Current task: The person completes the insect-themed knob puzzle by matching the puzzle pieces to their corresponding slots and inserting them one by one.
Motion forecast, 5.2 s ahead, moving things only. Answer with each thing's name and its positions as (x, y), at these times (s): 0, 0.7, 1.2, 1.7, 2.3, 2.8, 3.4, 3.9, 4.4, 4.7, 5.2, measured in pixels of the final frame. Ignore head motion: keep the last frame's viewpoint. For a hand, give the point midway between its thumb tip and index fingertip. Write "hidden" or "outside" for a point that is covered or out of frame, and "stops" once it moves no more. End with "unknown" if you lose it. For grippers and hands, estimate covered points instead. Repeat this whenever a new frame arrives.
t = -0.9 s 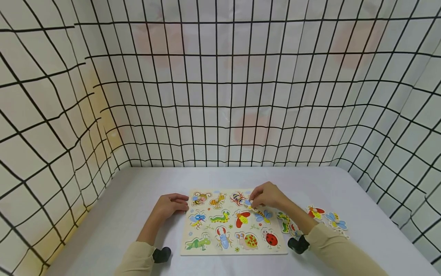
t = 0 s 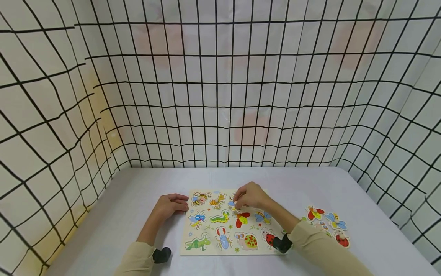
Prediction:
blue fly puzzle piece: (234, 206) (222, 208) (212, 213) (206, 216) (199, 219) (197, 221) stops
right hand: (238, 204) (225, 206) (216, 211) (210, 214) (203, 217) stops

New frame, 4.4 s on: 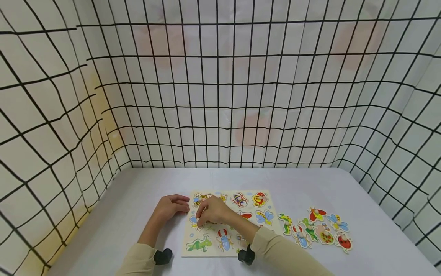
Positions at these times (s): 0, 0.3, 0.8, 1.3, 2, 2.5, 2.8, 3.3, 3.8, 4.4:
right hand: (201, 221) (201, 221) (203, 221) (212, 215) (231, 209) (246, 207) (256, 206) (270, 206) (280, 211) (287, 221)

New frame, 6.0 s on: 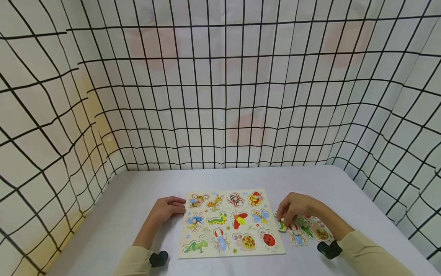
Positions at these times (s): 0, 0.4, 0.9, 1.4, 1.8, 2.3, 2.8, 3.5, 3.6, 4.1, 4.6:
green caterpillar puzzle piece: (281, 222) (279, 221) (273, 220) (266, 217) (259, 216) (247, 217) (235, 217) (222, 220) (220, 220) stops
right hand: (284, 221) (281, 219) (276, 217) (269, 215) (262, 215) (251, 214) (239, 216) (225, 218) (223, 218) (220, 218) (218, 219)

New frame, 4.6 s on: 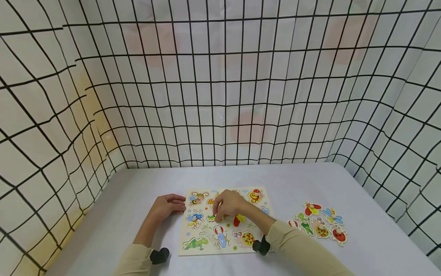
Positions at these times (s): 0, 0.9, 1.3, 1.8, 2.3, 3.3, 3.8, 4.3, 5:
right hand: (218, 216) (218, 218) (219, 218) (218, 217) (218, 218) (240, 207) (258, 202) (273, 199) (294, 198)

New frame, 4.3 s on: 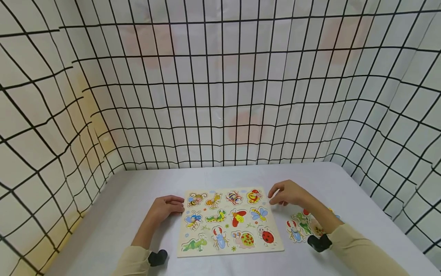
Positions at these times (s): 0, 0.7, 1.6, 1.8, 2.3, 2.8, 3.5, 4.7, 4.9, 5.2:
red-winged yellow insect puzzle piece: (307, 212) (307, 212) (307, 212) (307, 212) (312, 209) (311, 210) (311, 209) (287, 205) (282, 206) (278, 207)
right hand: (272, 199) (293, 198) (309, 203) (310, 204) (311, 206) (311, 206) (311, 206) (285, 202) (281, 203) (277, 204)

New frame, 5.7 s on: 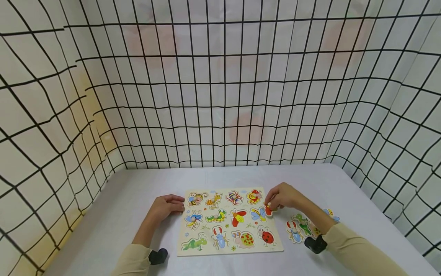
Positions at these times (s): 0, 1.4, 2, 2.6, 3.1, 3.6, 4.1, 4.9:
red-winged yellow insect puzzle piece: (272, 209) (248, 214) (240, 218) stops
right hand: (271, 206) (247, 212) (240, 215) (239, 215) (239, 216) (239, 216) (239, 216) (247, 212)

